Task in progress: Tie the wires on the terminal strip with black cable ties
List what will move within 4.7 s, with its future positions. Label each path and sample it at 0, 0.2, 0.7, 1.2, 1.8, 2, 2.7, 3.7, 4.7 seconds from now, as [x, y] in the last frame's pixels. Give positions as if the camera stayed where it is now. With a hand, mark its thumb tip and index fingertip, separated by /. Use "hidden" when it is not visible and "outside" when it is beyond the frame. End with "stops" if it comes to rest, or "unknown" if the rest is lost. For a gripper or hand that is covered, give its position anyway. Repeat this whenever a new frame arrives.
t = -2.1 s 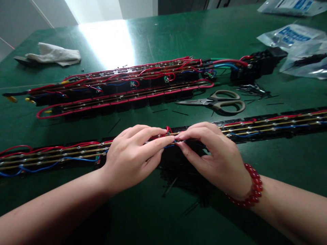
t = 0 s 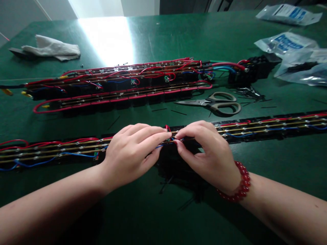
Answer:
left hand: [159, 145]/[170, 136] [158, 146]/[173, 139] [158, 147]/[173, 139] [157, 147]/[173, 139] [159, 151]/[170, 141] [162, 147]/[168, 140] [169, 140]/[173, 139] [170, 138]/[176, 138] [170, 135]/[175, 137]
right hand: [179, 138]/[177, 139] [179, 138]/[178, 139] [179, 139]/[193, 150] [180, 140]/[190, 150] [178, 142]/[182, 148] [178, 143]/[182, 149] [184, 142]/[182, 144] [178, 142]/[177, 141] [183, 138]/[181, 145]

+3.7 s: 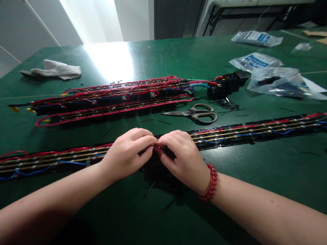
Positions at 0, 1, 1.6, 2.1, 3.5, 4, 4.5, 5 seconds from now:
black cable tie: hidden [159, 141] [153, 137] [150, 134] [148, 130] [146, 132] [148, 128] [145, 129]
left hand: [151, 144]/[157, 144] [152, 142]/[157, 143] [147, 136]/[152, 137] [147, 132]/[147, 135] [147, 133]/[147, 133] [143, 129]/[144, 130] [147, 132]/[147, 134] [145, 132]/[146, 133]

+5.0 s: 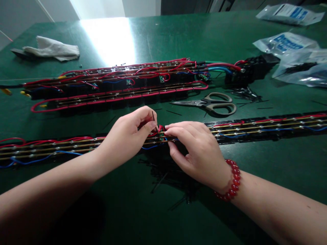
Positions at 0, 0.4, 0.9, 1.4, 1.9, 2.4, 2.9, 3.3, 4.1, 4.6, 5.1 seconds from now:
black cable tie: hidden hidden hidden hidden hidden hidden hidden hidden hidden [190, 175] [181, 140]
left hand: [155, 123]/[156, 124] [158, 126]/[157, 124] [156, 126]/[157, 117] [155, 123]/[155, 124] [155, 122]/[155, 124] [154, 129]/[159, 125] [155, 127]/[159, 120] [163, 154]/[173, 149] [171, 172]/[165, 172] [176, 169]/[177, 170] [168, 141]/[165, 144]

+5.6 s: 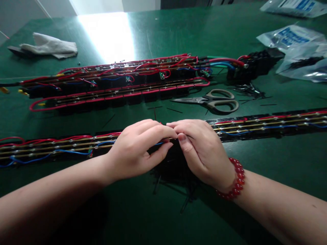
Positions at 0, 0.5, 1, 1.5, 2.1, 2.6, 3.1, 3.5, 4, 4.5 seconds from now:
black cable tie: [174, 139] [174, 136] [173, 133] [173, 130] [174, 133] [180, 128] [183, 125] [183, 125] [174, 126] [172, 128]
left hand: [170, 142]/[175, 139] [165, 142]/[175, 142] [166, 139]/[175, 142] [169, 140]/[176, 126] [170, 141]/[176, 128] [165, 143]/[166, 137] [164, 141]/[171, 137] [161, 139]/[171, 134] [160, 139]/[168, 138] [154, 142]/[167, 143]
right hand: [179, 135]/[170, 132] [178, 136]/[170, 134] [177, 137]/[176, 120] [178, 137]/[172, 133] [179, 135]/[174, 136] [186, 125]/[186, 124] [192, 123]/[188, 121] [192, 123]/[192, 120] [178, 127]/[175, 128] [176, 129]/[173, 130]

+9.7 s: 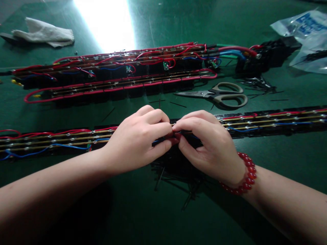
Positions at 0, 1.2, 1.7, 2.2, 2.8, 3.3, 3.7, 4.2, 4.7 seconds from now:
black cable tie: [173, 127] [173, 128] [172, 128] [171, 131] [172, 136] [173, 136] [172, 133] stops
left hand: [171, 137]/[170, 136] [172, 137]/[170, 136] [171, 137]/[170, 135] [170, 136]/[166, 138] [168, 135]/[165, 139] stops

